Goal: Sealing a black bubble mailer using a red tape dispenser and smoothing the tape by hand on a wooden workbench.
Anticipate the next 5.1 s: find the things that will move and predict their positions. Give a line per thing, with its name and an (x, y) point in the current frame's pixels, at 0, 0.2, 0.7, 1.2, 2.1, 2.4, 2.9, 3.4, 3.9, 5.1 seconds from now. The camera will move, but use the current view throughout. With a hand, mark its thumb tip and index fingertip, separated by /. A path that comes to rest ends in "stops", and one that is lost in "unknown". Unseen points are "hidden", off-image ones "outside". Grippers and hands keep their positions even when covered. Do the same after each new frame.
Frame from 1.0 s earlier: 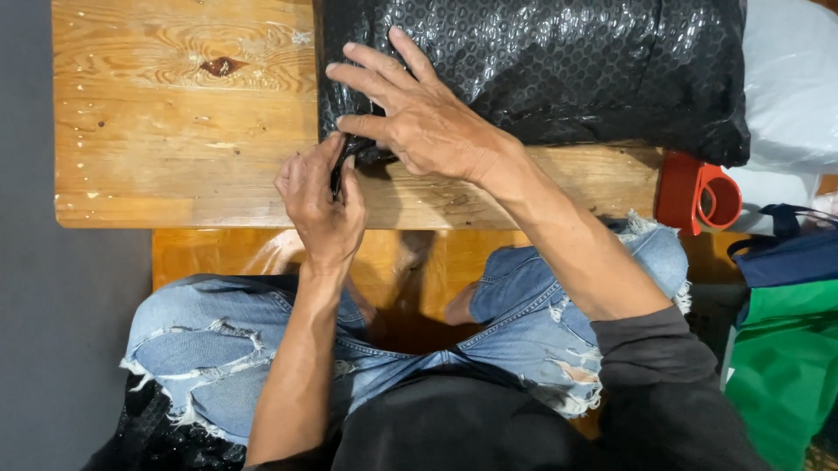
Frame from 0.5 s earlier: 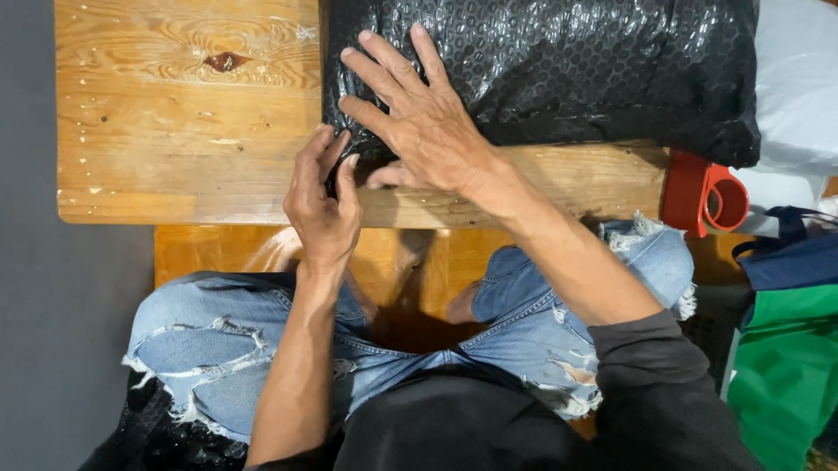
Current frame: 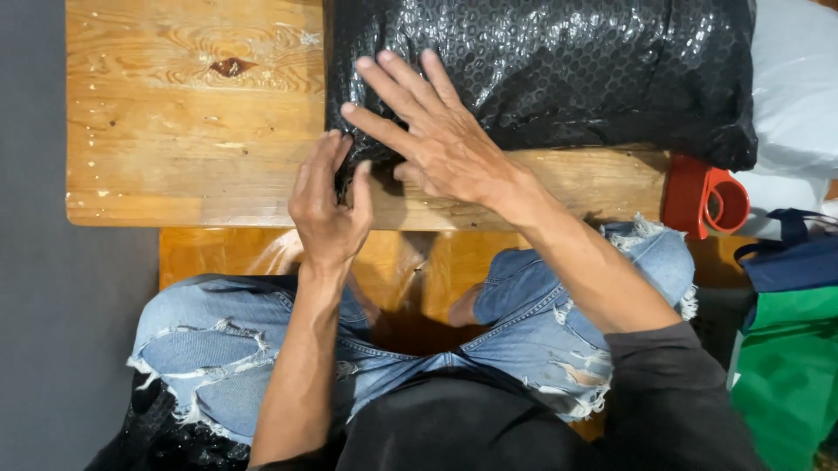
black bubble mailer: (540, 73) (542, 71) (512, 59) (493, 68) (466, 112) (458, 123) (456, 161) (430, 152) (445, 91) (477, 94)
left hand: (363, 161)/(339, 137) (370, 158)/(357, 140) (329, 167)/(321, 160) (293, 174)/(281, 164) (279, 155)/(259, 128) (316, 156)/(277, 121) (280, 203)/(248, 167) (254, 172)/(204, 149) outside (453, 187)/(471, 173)
right hand: (396, 168)/(349, 108) (478, 113)/(513, 13) (659, 73)/(730, 30) (577, 135)/(686, 50) (660, 127)/(712, 92) (561, 207)/(588, 171) (402, 354)/(429, 312) (658, 46)/(654, 44) (661, 64)/(689, 47) (552, 180)/(539, 174)

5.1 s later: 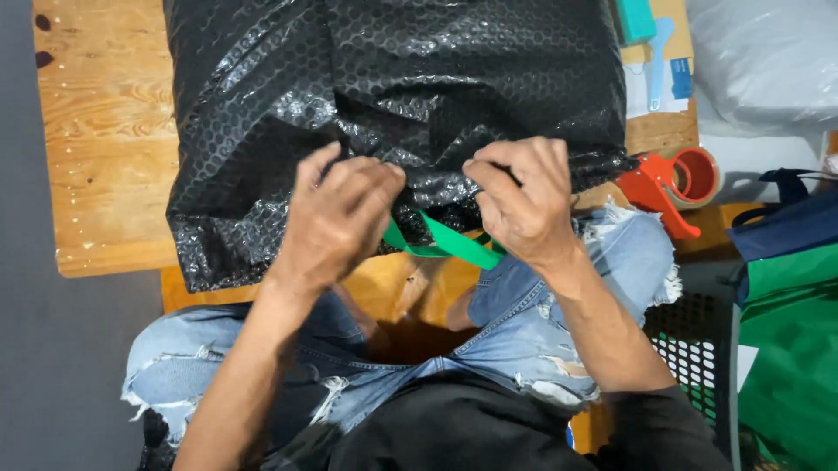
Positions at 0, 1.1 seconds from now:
black bubble mailer: (390, 105) (383, 86)
left hand: (388, 196)/(401, 180) (397, 144)/(410, 138)
right hand: (476, 177)/(465, 173) (485, 203)/(481, 196)

